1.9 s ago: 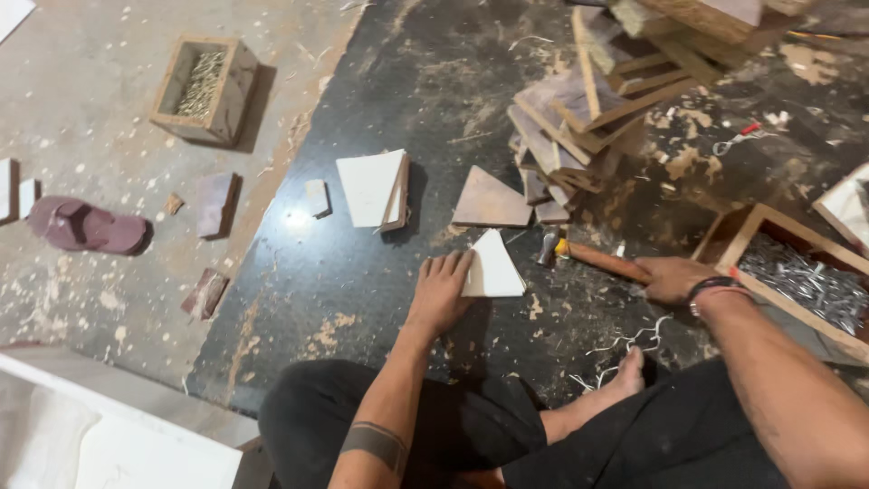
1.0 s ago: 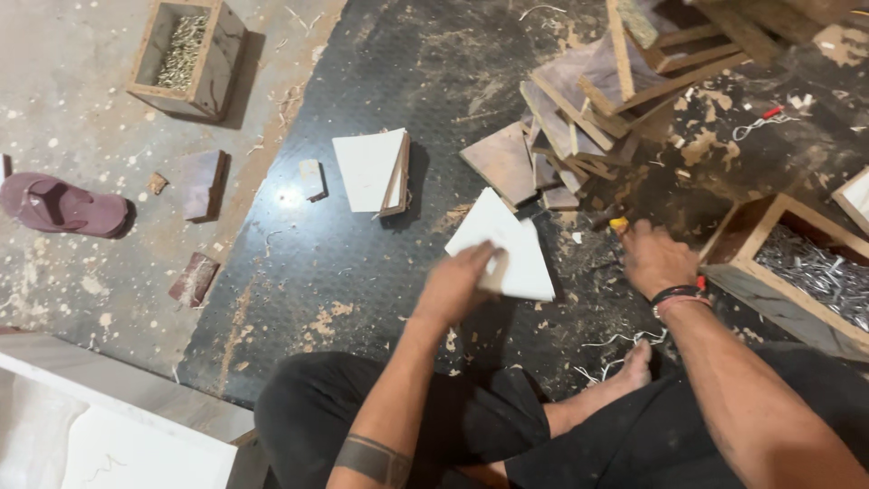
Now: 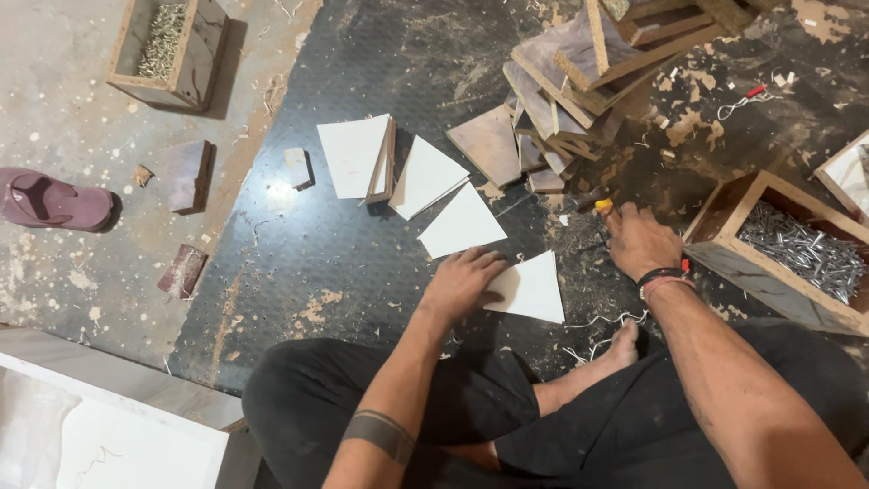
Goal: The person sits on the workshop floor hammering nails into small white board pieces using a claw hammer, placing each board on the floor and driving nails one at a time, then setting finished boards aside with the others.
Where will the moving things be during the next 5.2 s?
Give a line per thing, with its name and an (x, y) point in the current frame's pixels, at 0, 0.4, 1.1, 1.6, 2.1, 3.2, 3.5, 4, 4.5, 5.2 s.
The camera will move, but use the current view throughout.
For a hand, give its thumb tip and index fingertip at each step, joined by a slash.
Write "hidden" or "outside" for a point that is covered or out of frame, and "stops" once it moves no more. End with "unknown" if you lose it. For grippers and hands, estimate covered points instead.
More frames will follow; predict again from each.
claw hammer with wooden handle: (616, 228) (616, 230) (621, 223) (636, 245) (639, 252) (639, 252) (639, 252) (639, 252) (639, 252) (622, 236)
white trapezoid board: (530, 287) (493, 236) (492, 215) stops
white trapezoid board: hidden (516, 249) (548, 275) (502, 270) stops
handful of steel nails: hidden hidden hidden hidden hidden (798, 237) (818, 247) (595, 253) (557, 250) (557, 250)
left hand: (500, 300)/(508, 260) (479, 270)/(469, 225) (496, 293)/(509, 256) (483, 273)/(491, 247) (484, 299)/(488, 258) (480, 280)/(475, 240) (466, 290)/(457, 245) (470, 293)/(461, 247) (469, 282)/(455, 238) (508, 233)/(505, 229)
right hand: (615, 241)/(626, 213) (615, 241)/(626, 216) (596, 225)/(614, 211) (615, 242)/(623, 217) (732, 222)/(801, 192) (781, 222)/(802, 212) (816, 214)/(820, 210) (592, 224)/(599, 209) (622, 230)/(626, 215) (601, 256)/(622, 237)

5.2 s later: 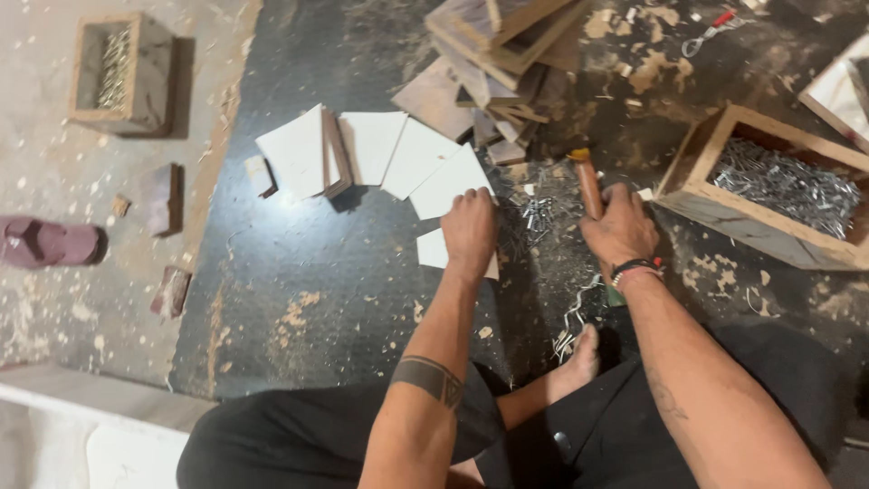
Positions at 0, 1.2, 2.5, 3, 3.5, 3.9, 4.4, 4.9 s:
claw hammer with wooden handle: (592, 197) (522, 255) (524, 246) (546, 228) (514, 233) (490, 251) (483, 257) (454, 259)
white trapezoid board: (452, 183) (460, 183) (465, 181) (456, 184) (453, 227) stops
left hand: (487, 210)/(484, 206) (499, 204)/(497, 196) (494, 204)/(494, 195) (517, 186)/(520, 181) (459, 206)/(456, 194) (412, 218)/(410, 211) (423, 216)/(421, 209) (425, 218)/(421, 209)
right hand: (586, 221)/(606, 197) (534, 309)/(539, 288) (550, 286)/(544, 277) (554, 274)/(548, 265) (530, 278)/(527, 270) (515, 288)/(514, 279) (515, 293)/(513, 282) (499, 292)/(499, 280)

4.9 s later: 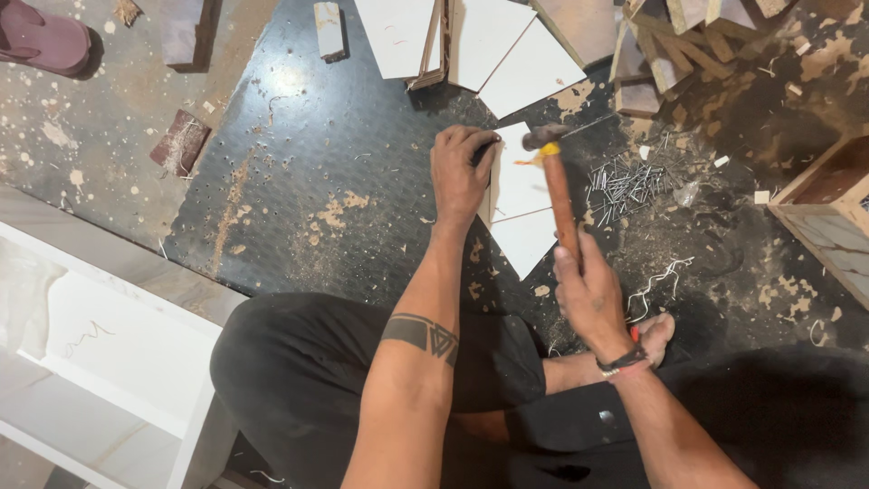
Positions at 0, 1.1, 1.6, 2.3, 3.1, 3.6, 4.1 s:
claw hammer with wooden handle: (562, 206) (558, 188) (690, 195) (654, 193) (604, 184) (557, 176) (584, 173)
white trapezoid board: (513, 174) (516, 177) (517, 153) (517, 153) (517, 165) stops
left hand: (495, 147)/(493, 136) (494, 148)/(492, 137) (527, 149)/(539, 130) (546, 133)/(545, 112) (513, 122)/(514, 99) (513, 124)/(512, 96) (511, 121)/(508, 95)
right hand: (560, 253)/(558, 239) (560, 228)/(555, 219) (661, 241)/(648, 229) (632, 240)/(619, 226) (588, 233)/(587, 222) (558, 219)/(571, 198) (580, 216)/(581, 200)

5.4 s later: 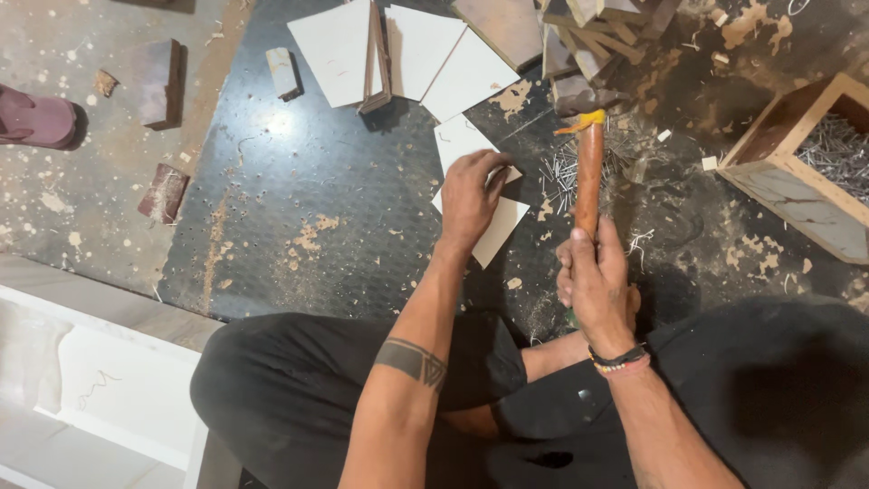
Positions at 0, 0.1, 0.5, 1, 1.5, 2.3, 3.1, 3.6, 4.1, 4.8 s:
claw hammer with wooden handle: (588, 183) (586, 188) (565, 201) (545, 219) (584, 205) (612, 190) (610, 189) (610, 187) (606, 189) (585, 193)
white trapezoid board: (472, 153) (471, 153) (472, 154) (472, 151) (474, 151) (383, 171) stops
white trapezoid board: (489, 224) (489, 224) (489, 224) (489, 224) (489, 224) (489, 224) (481, 218) (481, 154) (476, 158) (481, 162)
left hand: (506, 169)/(505, 161) (507, 168)/(505, 159) (507, 169)/(503, 159) (508, 169)/(506, 158) (509, 162)/(506, 149) (513, 203)/(524, 175) (498, 218)/(470, 215) (506, 176)/(499, 162) (522, 169)/(515, 155) (510, 143)/(507, 136)
right hand: (577, 230)/(567, 221) (576, 236)/(568, 221) (558, 247)/(556, 233) (549, 259)/(564, 234) (574, 249)/(570, 244) (591, 234)/(582, 219) (591, 231)/(580, 212) (586, 236)/(579, 214) (583, 239)/(577, 219) (567, 240)/(561, 224)

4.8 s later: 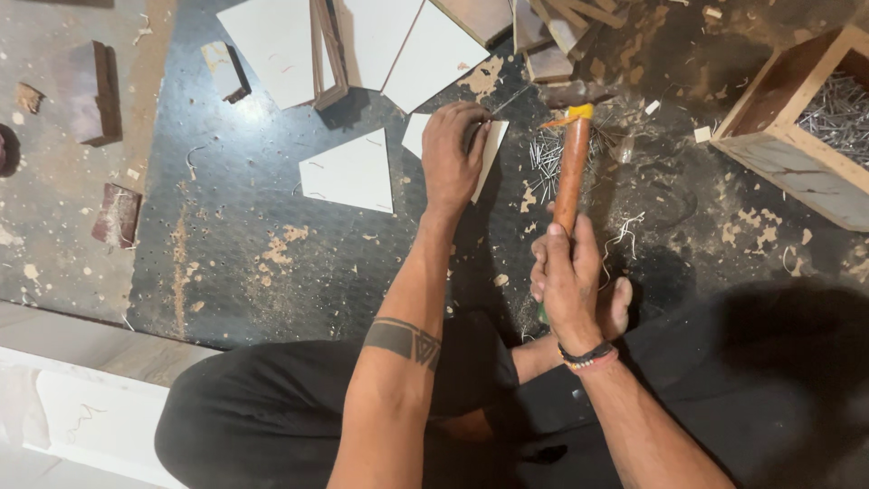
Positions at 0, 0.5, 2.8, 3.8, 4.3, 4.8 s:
claw hammer with wooden handle: (570, 177) (546, 174) hidden hidden (543, 175) (501, 164)
white trapezoid board: (458, 147) (459, 146) hidden (486, 142) (478, 152) (482, 153)
left hand: (487, 125)/(483, 118) (488, 127)/(484, 117) (452, 97)/(437, 74) (440, 118)/(432, 111) (434, 130)/(428, 122) (437, 131)/(431, 122)

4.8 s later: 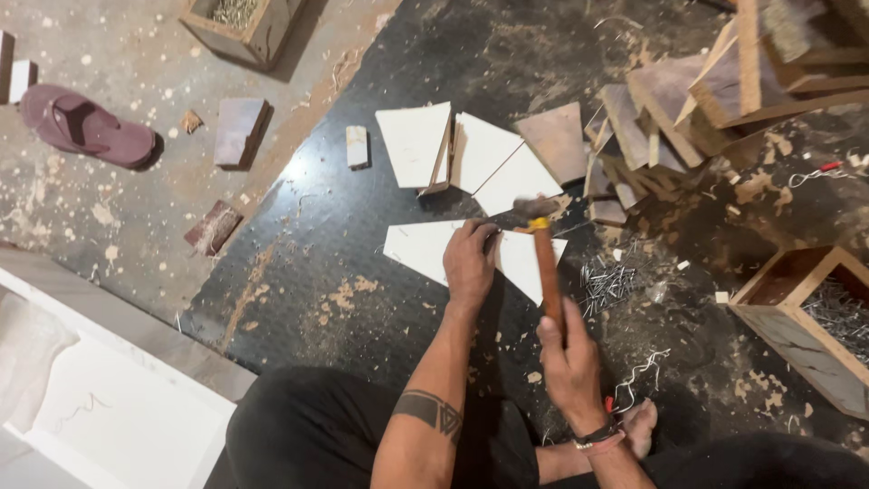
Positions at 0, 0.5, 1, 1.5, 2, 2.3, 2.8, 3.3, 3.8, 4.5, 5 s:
claw hammer with wooden handle: (549, 276) (558, 283) (576, 280) (666, 294) (608, 302) (547, 364) (572, 336) (580, 325) (571, 322) (601, 319) (639, 325)
white trapezoid board: (528, 264) (522, 262) (526, 262) (515, 256) (516, 256) (517, 254) (523, 232) stops
left hand: (498, 236)/(493, 227) (498, 236)/(494, 228) (495, 237)/(494, 224) (563, 310)/(564, 299) (524, 269)/(524, 256) (505, 260)/(506, 248) (524, 263)/(524, 254) (545, 264)/(545, 257) (544, 266)/(545, 257) (544, 264)/(545, 254) (561, 301)/(556, 294)
right hand: (547, 323)/(555, 299) (551, 322)/(552, 306) (572, 322)/(569, 312) (636, 333)/(631, 314) (589, 344)/(582, 330) (542, 396)/(533, 391) (558, 368)/(550, 361) (561, 365)/(562, 352) (566, 361)/(575, 346) (583, 362)/(585, 349) (607, 362)/(608, 348)

